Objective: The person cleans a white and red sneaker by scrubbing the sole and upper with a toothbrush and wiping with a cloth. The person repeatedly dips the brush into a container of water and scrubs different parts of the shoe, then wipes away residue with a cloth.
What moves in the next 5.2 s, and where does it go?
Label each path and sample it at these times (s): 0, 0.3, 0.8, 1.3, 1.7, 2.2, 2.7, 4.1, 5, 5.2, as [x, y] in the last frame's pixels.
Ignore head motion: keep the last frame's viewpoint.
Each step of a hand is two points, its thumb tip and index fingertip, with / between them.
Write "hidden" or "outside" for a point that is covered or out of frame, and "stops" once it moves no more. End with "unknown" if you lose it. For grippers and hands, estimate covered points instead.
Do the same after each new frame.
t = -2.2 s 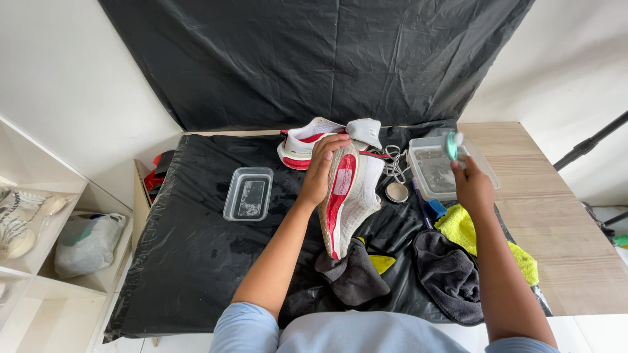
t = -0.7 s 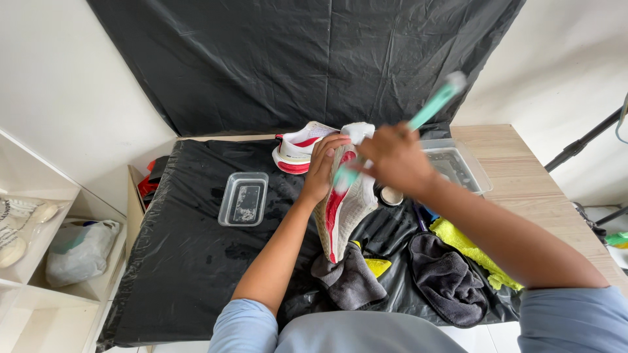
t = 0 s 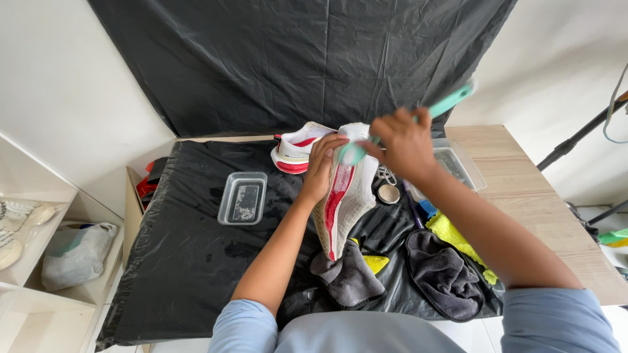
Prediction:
white and red sneaker: [343, 201] [344, 201] [344, 203] [342, 203] [341, 205] [344, 206] [347, 204] [356, 210] [350, 209] [347, 206]
mint green long-handled brush: [407, 121] [404, 124] [412, 130] [387, 166] [387, 164] [395, 145] [399, 137] [415, 123] [403, 141] [400, 140]
left hand: [330, 154]/[349, 147] [330, 157]/[349, 149] [330, 160]/[350, 152] [329, 159]/[348, 152] [329, 159]/[349, 153] [334, 160]/[354, 152] [335, 163]/[353, 160] [346, 172]/[368, 171] [334, 177]/[350, 176] [330, 171]/[348, 168]
right hand: [359, 147]/[377, 140] [357, 152]/[376, 144] [360, 158]/[380, 149] [342, 202]/[359, 192] [339, 200]/[356, 189] [349, 179]/[365, 173] [361, 151]/[377, 151] [360, 165]/[377, 156] [366, 161]/[383, 159] [356, 171]/[374, 162]

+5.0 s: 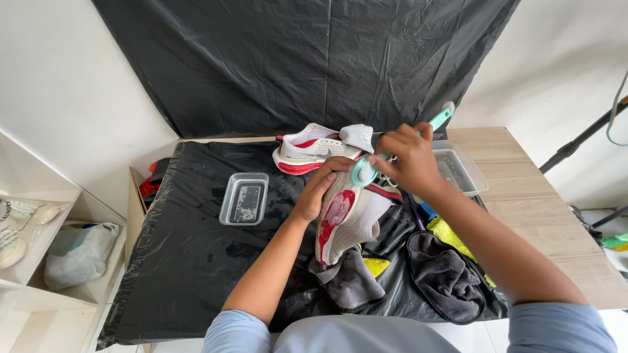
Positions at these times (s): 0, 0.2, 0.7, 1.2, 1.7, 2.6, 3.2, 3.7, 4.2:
white and red sneaker: [350, 211] [348, 207] [341, 203] [340, 202] [342, 197] [341, 198] [341, 196] [344, 192] [340, 208]
mint green long-handled brush: [404, 143] [401, 143] [388, 156] [394, 149] [415, 230] stops
grey and yellow cloth: [349, 279] [349, 279] [349, 279] [349, 279] [349, 279] [388, 203] [339, 187] [328, 248] [331, 175]
left hand: [335, 179]/[351, 178] [331, 173]/[349, 170] [324, 162]/[341, 161] [323, 161]/[340, 158] [324, 160]/[341, 153] [342, 165]/[351, 147] [312, 157]/[348, 146] [329, 156]/[346, 145] [342, 155]/[354, 148]
right hand: [367, 163]/[383, 161] [357, 173]/[374, 164] [339, 194]/[356, 186] [352, 176]/[367, 172] [383, 223]/[389, 222] [408, 206]/[407, 182] [326, 216]/[325, 193] [327, 272]/[318, 260] [340, 189]/[331, 170]

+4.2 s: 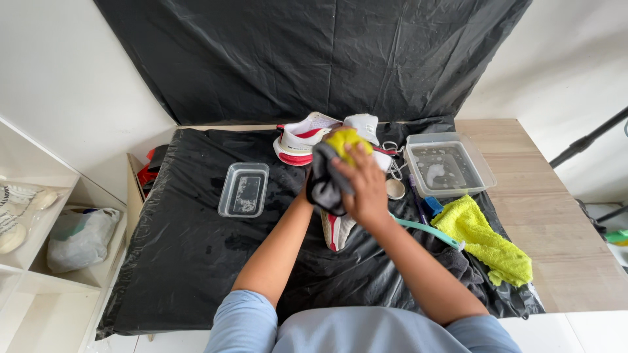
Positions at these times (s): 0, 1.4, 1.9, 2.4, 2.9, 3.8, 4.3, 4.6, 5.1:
white and red sneaker: [343, 204] [346, 204] [351, 189] [349, 193] [346, 191] [348, 189] [349, 191] [351, 196] [352, 197]
mint green long-handled brush: [418, 226] [418, 226] [418, 226] [418, 226] [420, 222] [460, 187] [459, 194] [465, 192] [460, 197]
grey and yellow cloth: [335, 171] [347, 166] [318, 271] [367, 262] stops
left hand: [346, 148]/[360, 141] [332, 151]/[348, 140] [342, 156]/[348, 144] [357, 177]/[357, 147] [353, 177]/[353, 148] [357, 186]/[353, 151] [362, 191]/[358, 156] [366, 198]/[374, 163] [364, 198]/[374, 162]
right hand: [344, 185]/[334, 165] [339, 188]/[352, 175] [324, 294]/[323, 285] [382, 244]/[385, 223] [406, 225]/[406, 218] [454, 186]/[451, 177] [456, 191]/[453, 183] [461, 190]/[461, 187] [455, 192]/[453, 188]

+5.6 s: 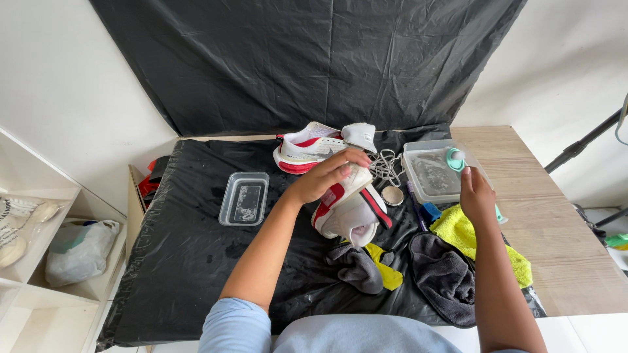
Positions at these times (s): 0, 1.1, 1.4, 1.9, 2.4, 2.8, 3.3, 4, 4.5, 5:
white and red sneaker: [347, 202] [349, 202] [353, 203] [353, 203] [354, 201] [355, 206] [357, 202] [359, 202] [360, 204] [355, 196]
mint green long-handled brush: [477, 187] [426, 151] [429, 152] [415, 158] [428, 147] [422, 157] [429, 145] [432, 128] [438, 122] [427, 129]
left hand: [350, 172]/[371, 171] [347, 167]/[368, 165] [351, 166]/[372, 164] [350, 163]/[369, 162] [352, 162]/[371, 160] [356, 166]/[376, 166] [352, 169]/[372, 165] [339, 163]/[374, 167] [345, 158]/[370, 156] [347, 156]/[365, 148]
right hand: [464, 171]/[461, 180] [379, 166]/[398, 163] [381, 168]/[401, 164] [365, 180]/[386, 170] [381, 165]/[401, 159] [372, 175]/[391, 170] [389, 159]/[406, 158] [383, 154]/[402, 153] [385, 150]/[408, 146] [373, 154]/[394, 152]

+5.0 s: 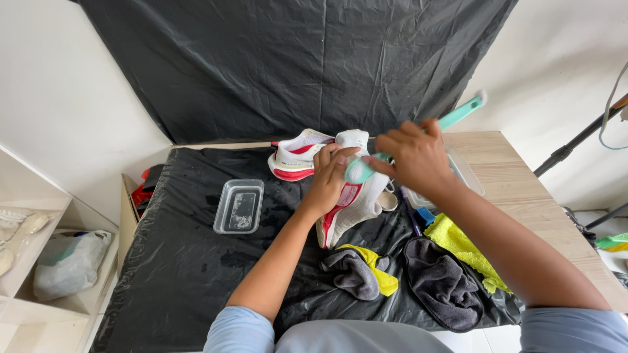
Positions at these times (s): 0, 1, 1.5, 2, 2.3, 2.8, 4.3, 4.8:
mint green long-handled brush: [417, 136] [417, 145] [413, 139] [409, 148] [404, 146] [386, 158] [385, 157] [381, 154]
left hand: [340, 163]/[358, 155] [348, 164]/[361, 160] [342, 163]/[355, 158] [341, 170]/[356, 167] [335, 170]/[352, 164] [337, 166]/[351, 167] [333, 166]/[348, 168] [331, 167]/[349, 161]
right hand: [366, 161]/[386, 159] [363, 171]/[385, 167] [370, 156]/[389, 154] [372, 163]/[387, 162] [366, 160]/[382, 159] [342, 182]/[362, 176] [340, 184]/[360, 175] [344, 169]/[362, 168]

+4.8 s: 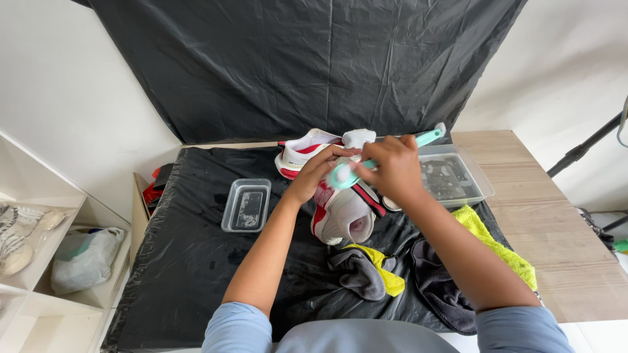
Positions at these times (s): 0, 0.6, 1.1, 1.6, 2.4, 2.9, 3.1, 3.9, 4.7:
white and red sneaker: [343, 205] [346, 206] [353, 215] [356, 218] [358, 219] [357, 217] [355, 214] [343, 205] [339, 206]
mint green long-handled brush: [388, 154] [411, 158] [415, 152] [410, 155] [409, 154] [411, 149] [435, 142] [393, 186] [392, 193]
left hand: [337, 167]/[355, 160] [341, 174]/[359, 168] [353, 170]/[375, 178] [347, 167]/[376, 180] [352, 167]/[383, 184] [347, 168]/[378, 185] [339, 167]/[376, 179] [337, 169]/[355, 172] [333, 173]/[353, 174]
right hand: [350, 168]/[369, 168] [379, 163]/[393, 166] [375, 172]/[394, 169] [366, 182]/[387, 180] [368, 179]/[388, 179] [366, 177]/[387, 176] [392, 165]/[412, 164] [384, 181]/[379, 192] [379, 185]/[375, 190]

